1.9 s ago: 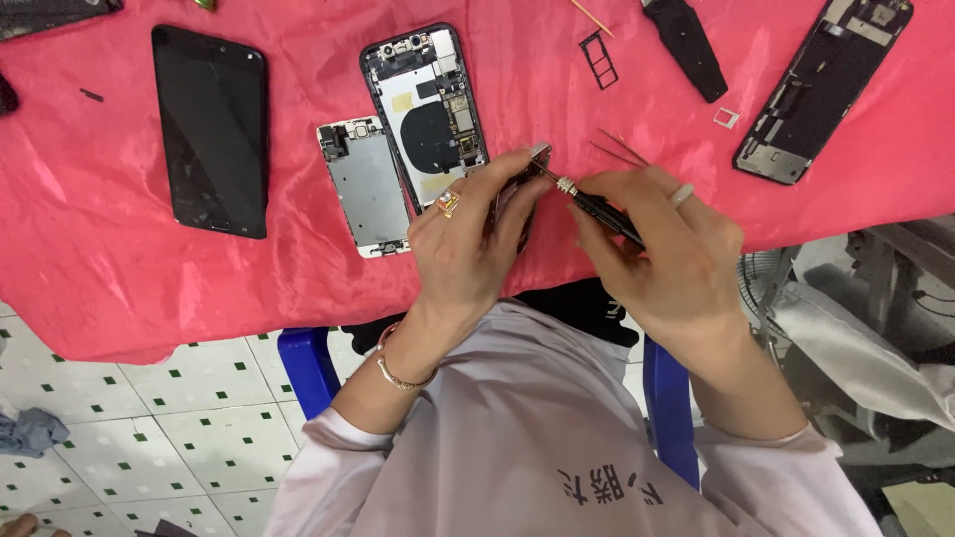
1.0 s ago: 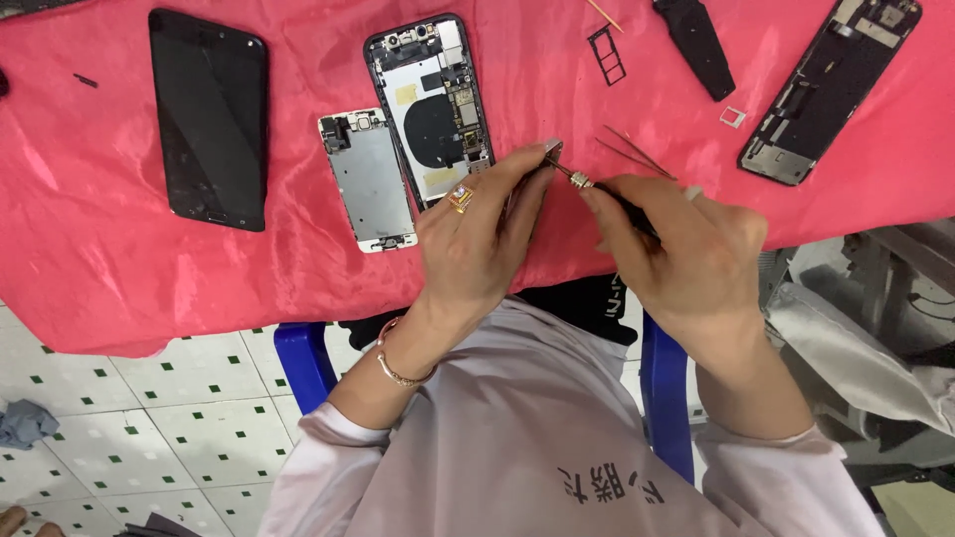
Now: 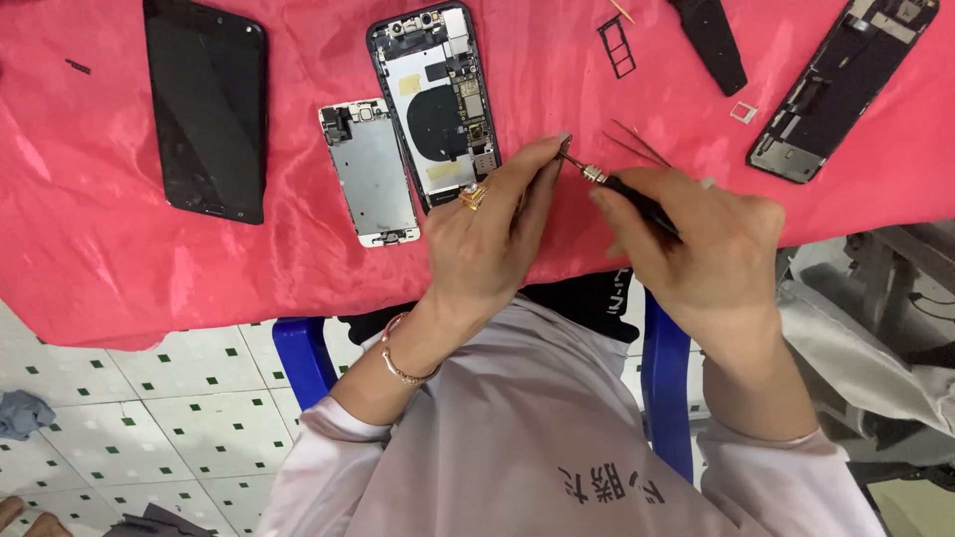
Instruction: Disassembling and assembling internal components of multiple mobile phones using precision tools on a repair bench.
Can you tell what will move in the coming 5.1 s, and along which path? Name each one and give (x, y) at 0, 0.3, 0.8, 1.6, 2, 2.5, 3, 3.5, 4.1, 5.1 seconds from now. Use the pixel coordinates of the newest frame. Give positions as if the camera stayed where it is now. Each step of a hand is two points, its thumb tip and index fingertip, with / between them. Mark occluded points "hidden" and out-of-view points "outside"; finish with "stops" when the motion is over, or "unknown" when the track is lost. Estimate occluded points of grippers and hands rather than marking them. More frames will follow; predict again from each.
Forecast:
black precision screwdriver: (628, 195) (631, 194) (633, 190) (675, 169) (629, 191) (624, 237) (663, 273) (663, 272) (667, 281) (682, 264)
small silver opened phone chassis: (530, 194) (529, 195) (529, 196) (565, 211) (573, 260) (562, 336) (521, 316) (526, 308) (539, 262) (548, 255)
left hand: (553, 163)/(552, 142) (549, 164)/(554, 140) (552, 163)/(556, 141) (555, 180)/(544, 127) (554, 239)/(551, 127) (535, 338)/(549, 183) (477, 322)/(569, 256) (503, 322)/(549, 208) (530, 317)/(539, 223) (545, 302)/(549, 217)
right hand: (602, 192)/(619, 182) (606, 190)/(624, 179) (601, 184)/(623, 173) (631, 172)/(657, 153) (612, 206)/(617, 170) (601, 257)/(609, 222) (643, 258)/(655, 237) (644, 254)/(654, 239) (645, 261)/(654, 240) (643, 260)/(666, 238)

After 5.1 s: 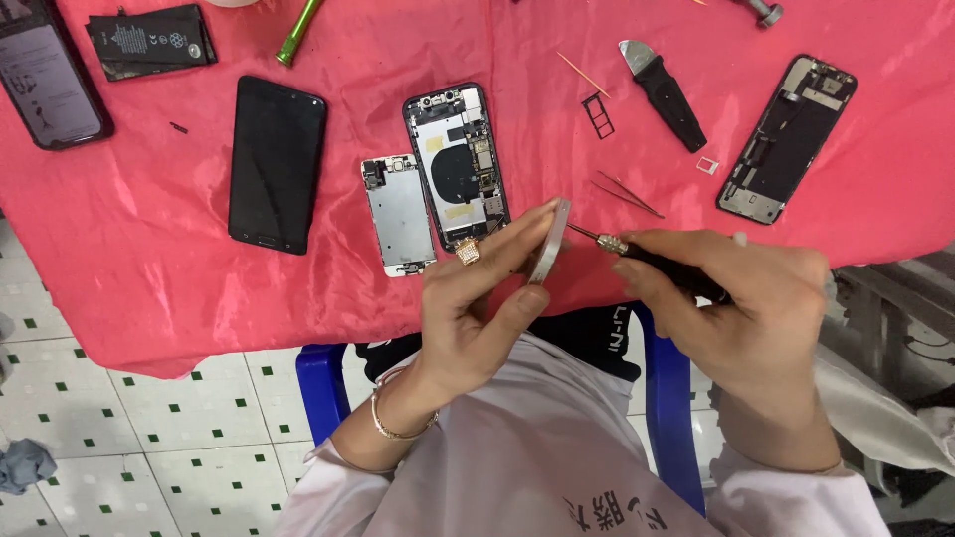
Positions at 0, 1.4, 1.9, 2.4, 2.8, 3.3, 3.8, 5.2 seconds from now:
black precision screwdriver: (651, 260) (634, 247) (623, 241) (623, 239) (615, 239) (620, 238) (618, 234) (604, 215)
small silver opened phone chassis: (546, 249) (533, 237) (529, 228) (524, 229) (524, 227) (528, 228) (532, 227) (519, 251)
left hand: (544, 286)/(546, 221) (532, 268)/(538, 209) (528, 259)/(531, 200) (525, 258)/(528, 202) (524, 256)/(527, 198) (531, 256)/(534, 200) (529, 250)/(540, 198) (508, 220)/(531, 231)
right hand: (621, 258)/(637, 239) (611, 250)/(613, 220) (605, 247)/(602, 210) (600, 238)/(603, 201) (603, 243)/(591, 200) (589, 243)/(595, 197) (590, 233)/(589, 206) (549, 201)/(557, 193)

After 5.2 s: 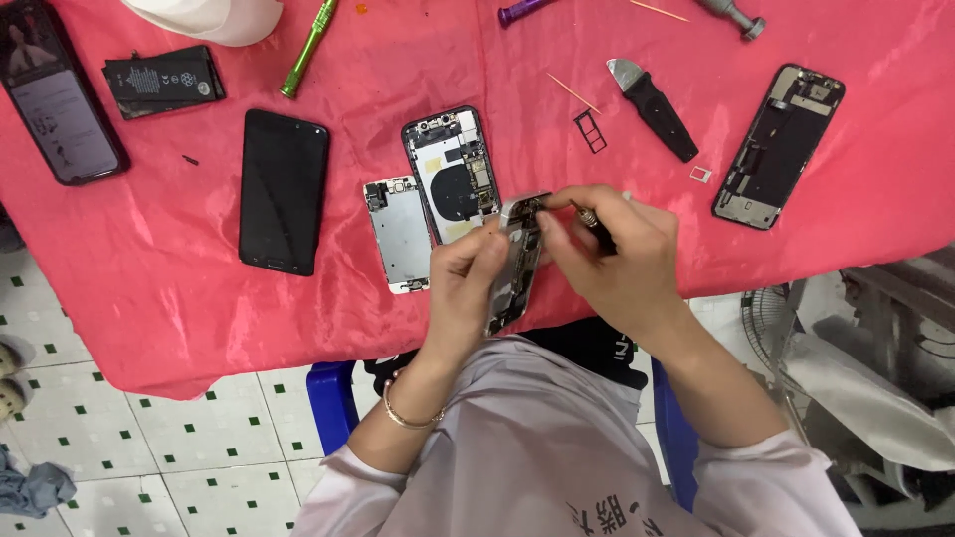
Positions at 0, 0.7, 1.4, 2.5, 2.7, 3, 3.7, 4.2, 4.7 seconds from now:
black precision screwdriver: (597, 228) (613, 222) (624, 139) (631, 135) (641, 131) (644, 147) (602, 136) (636, 215) (621, 250)
small silver opened phone chassis: (516, 265) (515, 261) (505, 277) (503, 294) (488, 281) (510, 245) (520, 251) (526, 267) (524, 273)
left hand: (505, 235)/(528, 246) (484, 227)/(524, 202) (463, 233)/(509, 209) (448, 243)/(504, 219) (439, 238)/(492, 207) (467, 208)/(500, 177) (476, 207)/(517, 171) (477, 230)/(520, 194) (478, 232)/(513, 192)
right hand: (543, 216)/(550, 208) (555, 204)/(560, 201) (589, 132)/(593, 129) (594, 126)/(590, 126) (604, 123)/(600, 118) (626, 148)/(618, 132) (589, 138)/(591, 127) (570, 208)/(576, 201) (540, 259)/(557, 248)

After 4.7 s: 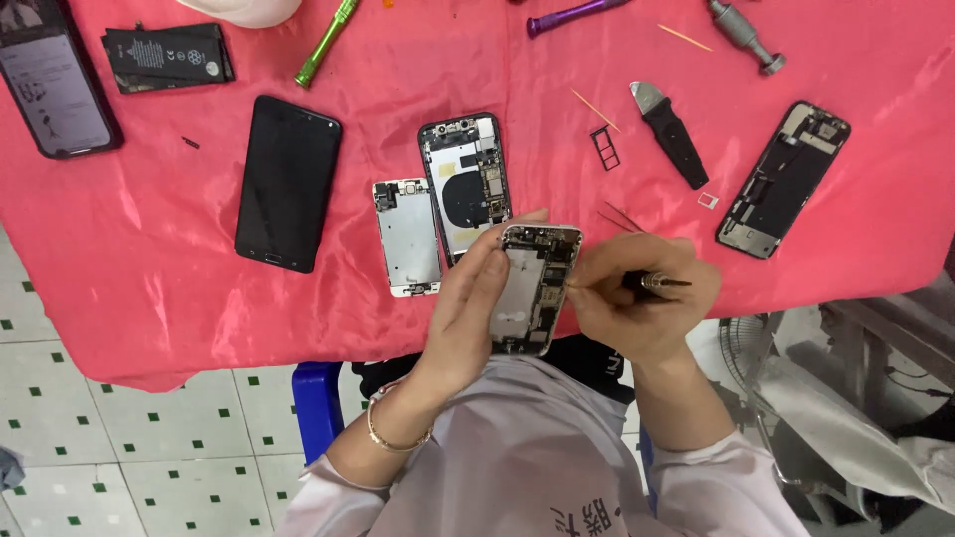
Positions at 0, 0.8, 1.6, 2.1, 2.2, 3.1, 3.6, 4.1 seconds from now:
black precision screwdriver: (645, 282) (575, 269) (601, 301) (609, 300) (620, 300) (603, 314) (568, 362) (564, 366)
small silver opened phone chassis: (533, 289) (539, 231) stops
left hand: (503, 253)/(538, 214) (541, 285)/(543, 269) (482, 309)/(484, 304) (489, 314)/(495, 306) (492, 322)/(497, 314) (503, 326)/(504, 313) (512, 354)/(516, 348) (516, 356)/(520, 356)
right hand: (561, 283)/(580, 274) (537, 291)/(538, 284) (564, 304)/(572, 271) (593, 304)/(600, 256) (610, 307)/(616, 254) (586, 317)/(582, 288) (546, 367)/(542, 339) (544, 372)/(534, 341)

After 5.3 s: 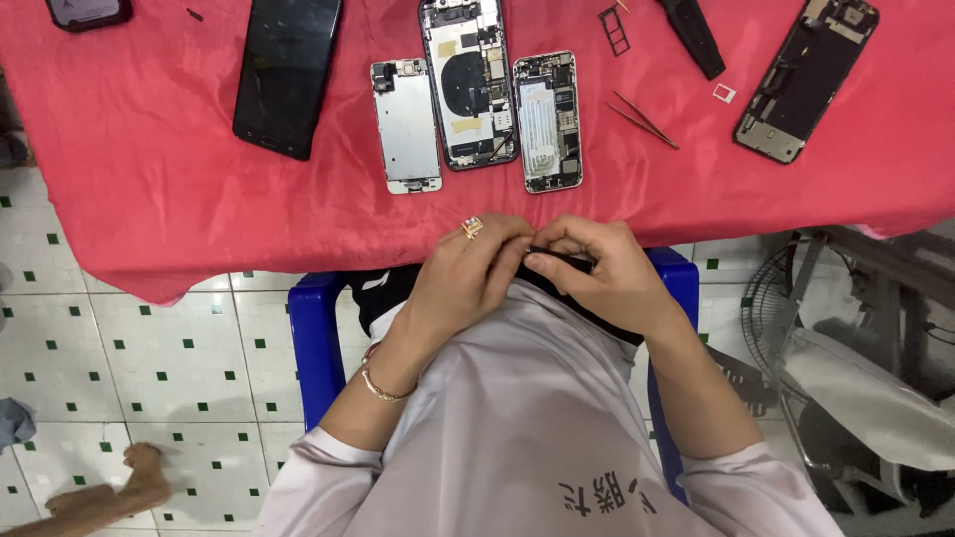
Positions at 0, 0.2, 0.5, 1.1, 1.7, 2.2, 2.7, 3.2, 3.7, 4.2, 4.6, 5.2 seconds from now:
black precision screwdriver: (563, 258) (565, 249) (565, 257) (566, 274) (567, 294) (620, 98) (575, 47) (566, 47) (552, 42) (549, 38) hidden hidden
left hand: (522, 238)/(526, 234) (469, 204)/(476, 201) (461, 195)/(460, 196) (460, 207)/(458, 204) (457, 250)/(456, 248) (504, 221)/(509, 207) (517, 191)/(513, 188) (509, 187)/(506, 190) (501, 196)/(522, 185) stops
right hand: (534, 259)/(529, 253) (546, 260)/(539, 252) (746, 465)/outside (582, 373)/(517, 342) (545, 298)/(527, 254) (604, 108)/(590, 84) (551, 51)/(544, 42) (540, 48)/(541, 47) (543, 41)/(553, 57) (537, 43)/(544, 54) (543, 31)/(547, 47) (532, 28)/(542, 51)

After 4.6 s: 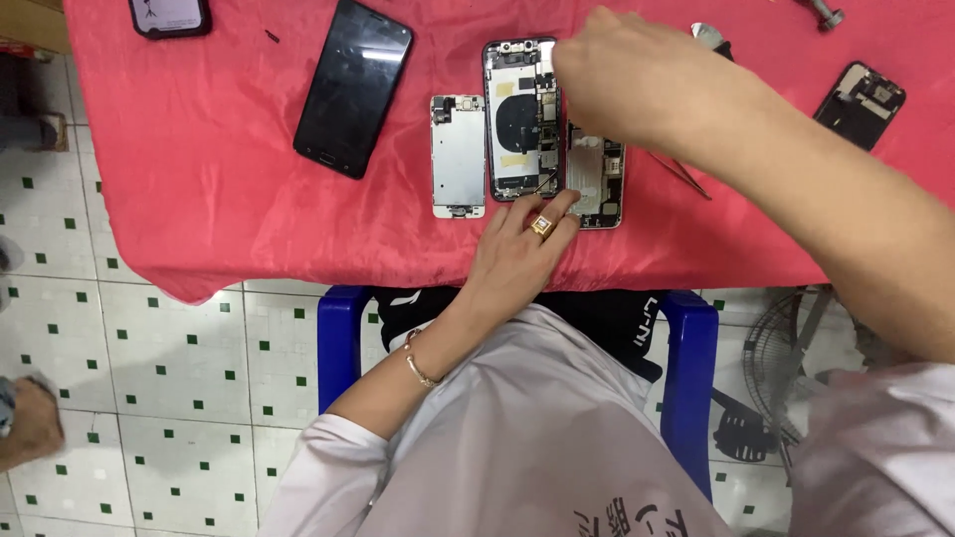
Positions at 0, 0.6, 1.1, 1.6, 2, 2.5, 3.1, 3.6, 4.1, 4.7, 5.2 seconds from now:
right hand: (605, 85)/(604, 98) (595, 81)/(601, 102) (572, 102)/(591, 96) (594, 91)/(603, 95) (602, 86)/(610, 99) (572, 105)/(599, 116) (545, 107)/(593, 121) (586, 97)/(569, 108) (566, 94)/(568, 96) (583, 111)/(555, 103) (579, 127)/(551, 98)

